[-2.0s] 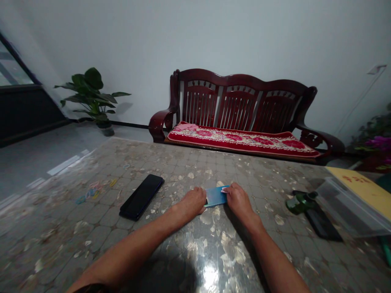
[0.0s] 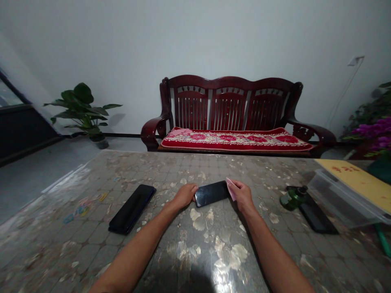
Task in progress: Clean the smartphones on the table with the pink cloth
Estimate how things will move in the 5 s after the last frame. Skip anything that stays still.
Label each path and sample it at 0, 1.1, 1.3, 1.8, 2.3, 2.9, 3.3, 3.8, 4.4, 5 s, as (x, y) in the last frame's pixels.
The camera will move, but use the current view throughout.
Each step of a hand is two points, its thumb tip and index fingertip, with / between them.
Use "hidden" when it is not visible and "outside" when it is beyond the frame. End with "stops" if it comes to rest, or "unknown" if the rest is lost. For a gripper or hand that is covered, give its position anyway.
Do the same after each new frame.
pink cloth: (231, 189) (230, 189) (227, 188) (222, 190) (218, 191) (211, 191) (212, 192) (205, 192) stops
left hand: (198, 187)/(197, 196) (202, 211)/(202, 190) (202, 212)/(202, 190) (195, 206)/(200, 201) (196, 213)/(201, 205) stops
right hand: (228, 182)/(226, 180) (228, 188)/(225, 186) (229, 189)/(223, 187) (226, 192)/(221, 191) (222, 193)/(217, 192) (215, 193)/(210, 193) (216, 193)/(210, 194) (209, 193)/(203, 193) stops

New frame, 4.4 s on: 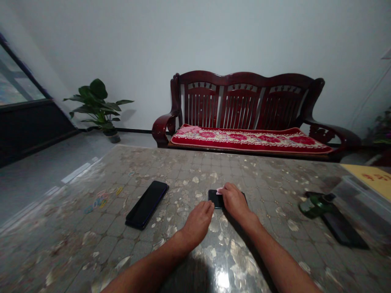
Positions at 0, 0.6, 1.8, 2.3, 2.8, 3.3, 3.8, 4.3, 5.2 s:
pink cloth: (220, 191) (219, 190) (222, 193) (234, 191) (239, 193) (238, 197) (242, 200) (244, 201) (242, 193)
left hand: (206, 214)/(216, 206) (207, 213)/(216, 207) (205, 214)/(215, 206) (204, 215)/(215, 206) (204, 214)/(215, 206) (205, 214)/(216, 206) (203, 214)/(215, 206) (204, 215)/(215, 206) (212, 212)/(217, 198)
right hand: (223, 192)/(218, 192) (221, 191)/(215, 192) (225, 196)/(219, 195) (236, 193)/(231, 193) (243, 194)/(236, 194) (242, 197)/(235, 199) (247, 201)/(239, 204) (249, 203)/(240, 205) (246, 194)/(240, 195)

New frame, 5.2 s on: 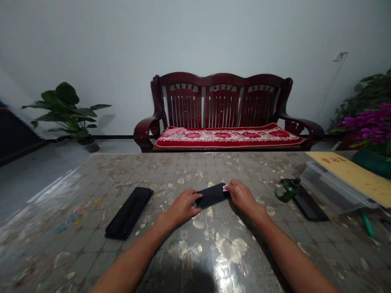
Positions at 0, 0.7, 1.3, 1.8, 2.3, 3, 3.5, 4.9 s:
pink cloth: (225, 188) (221, 183) (214, 179) (214, 182) (214, 183) (213, 194) (206, 190) (206, 184)
left hand: (198, 210)/(203, 196) (203, 215)/(201, 200) (204, 218)/(207, 205) (204, 221)/(210, 214) (206, 220)/(210, 215) stops
right hand: (229, 189)/(224, 190) (225, 185)/(219, 183) (216, 180)/(211, 178) (218, 184)/(212, 184) (218, 184)/(212, 185) (218, 193)/(212, 196) (209, 189)/(205, 192) (209, 185)/(204, 187)

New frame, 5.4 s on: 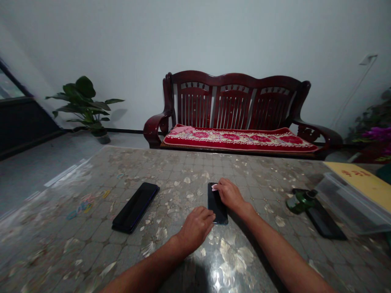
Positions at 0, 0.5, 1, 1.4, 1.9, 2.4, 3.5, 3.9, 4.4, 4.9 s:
pink cloth: (214, 187) (218, 193) (218, 194) (219, 194) (221, 195) (223, 200) (221, 198) (221, 204) (218, 197) (221, 198)
right hand: (219, 188)/(213, 189) (223, 192)/(217, 195) (223, 195)/(217, 197) (224, 195)/(217, 196) (225, 196)/(220, 198) (226, 199)/(221, 202) (225, 199)/(220, 201) (225, 204)/(220, 207) (222, 197)/(217, 200) (224, 199)/(219, 201)

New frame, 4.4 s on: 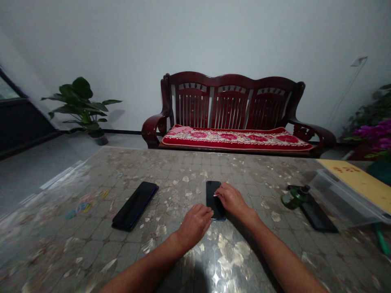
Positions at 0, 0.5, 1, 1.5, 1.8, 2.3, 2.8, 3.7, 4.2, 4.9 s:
pink cloth: (216, 195) (219, 196) (222, 201) (233, 193) (239, 196) (240, 195) (232, 191) (224, 192) (229, 192) (226, 192)
left hand: (210, 220)/(214, 216) (210, 220)/(214, 216) (213, 219)/(216, 215) (218, 224)/(219, 215) (208, 212)/(223, 190) (207, 208)/(215, 188) (200, 210)/(199, 192) (194, 210)/(199, 194) (201, 213)/(205, 196) (202, 210)/(206, 198)
right hand: (219, 195)/(215, 198) (222, 197)/(217, 199) (225, 202)/(219, 203) (229, 192)/(228, 191) (235, 188)/(233, 187) (236, 188)/(233, 187) (228, 189)/(227, 189) (227, 193)/(223, 195) stops

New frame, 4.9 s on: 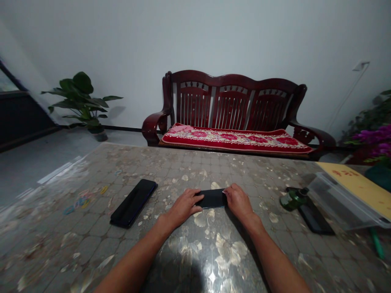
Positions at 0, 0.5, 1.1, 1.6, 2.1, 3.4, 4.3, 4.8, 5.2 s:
pink cloth: (224, 191) (222, 190) (222, 188) (226, 193) (223, 202) (215, 199) (223, 195) (224, 192) (221, 193)
right hand: (228, 192)/(224, 193) (226, 190)/(222, 192) (223, 189)/(221, 191) (229, 194)/(225, 197) (226, 201)/(222, 204) (218, 199)/(214, 202) (226, 195)/(221, 197) stops

